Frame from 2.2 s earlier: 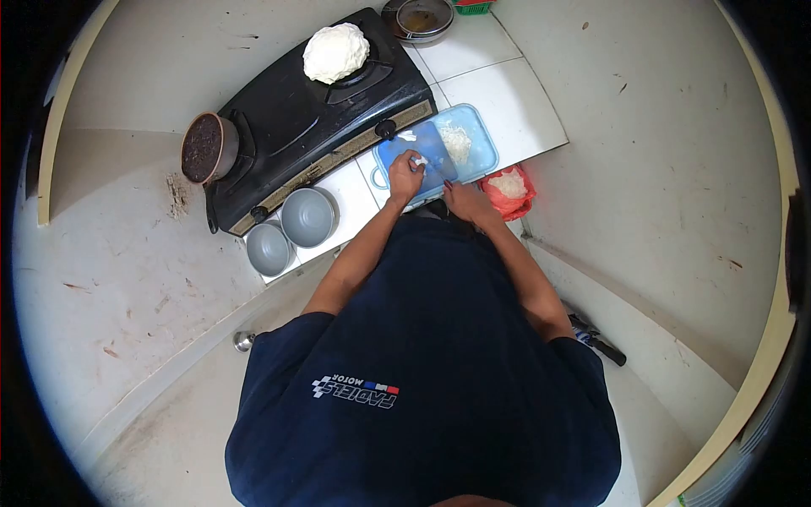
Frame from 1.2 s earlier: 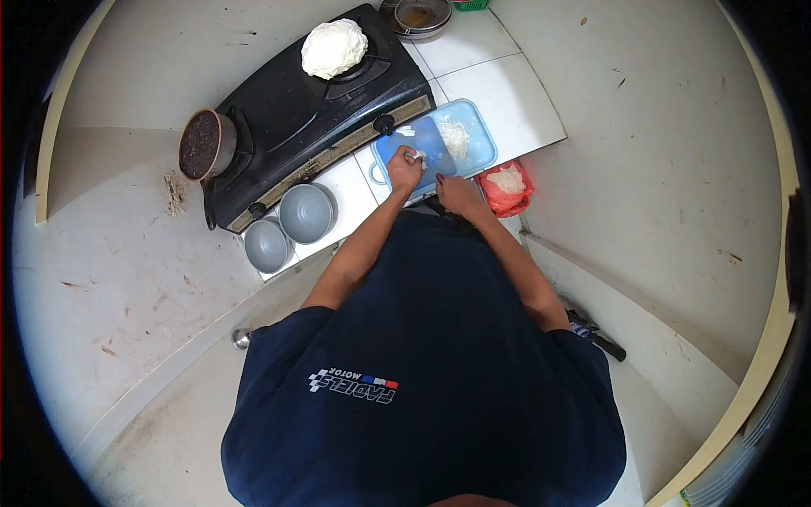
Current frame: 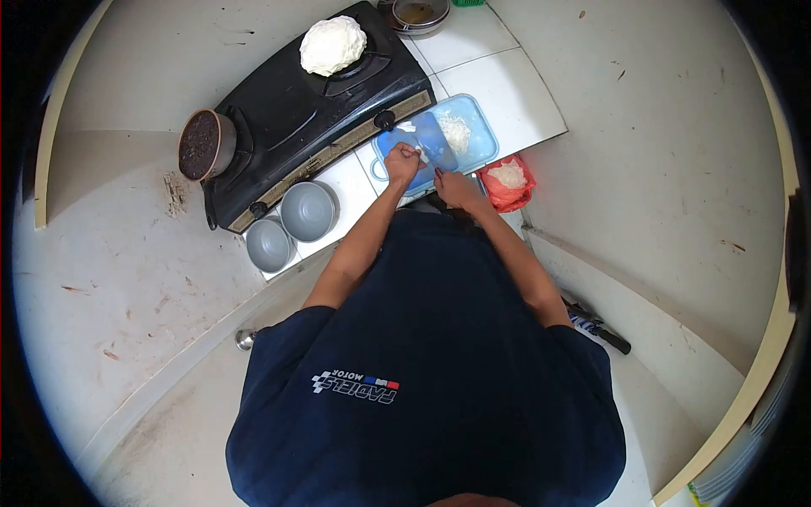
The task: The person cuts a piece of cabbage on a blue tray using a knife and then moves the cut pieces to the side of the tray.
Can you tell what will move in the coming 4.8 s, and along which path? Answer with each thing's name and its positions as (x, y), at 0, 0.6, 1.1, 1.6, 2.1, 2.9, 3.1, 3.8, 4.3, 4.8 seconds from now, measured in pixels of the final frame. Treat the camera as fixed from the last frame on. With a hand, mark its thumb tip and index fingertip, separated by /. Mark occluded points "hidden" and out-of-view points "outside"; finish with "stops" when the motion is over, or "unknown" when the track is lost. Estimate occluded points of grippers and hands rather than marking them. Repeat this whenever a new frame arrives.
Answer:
left hand: (419, 151)/(416, 153) (418, 150)/(415, 153) (419, 151)/(415, 152) (419, 156)/(418, 148) (418, 171)/(421, 161) (418, 162)/(416, 152) stops

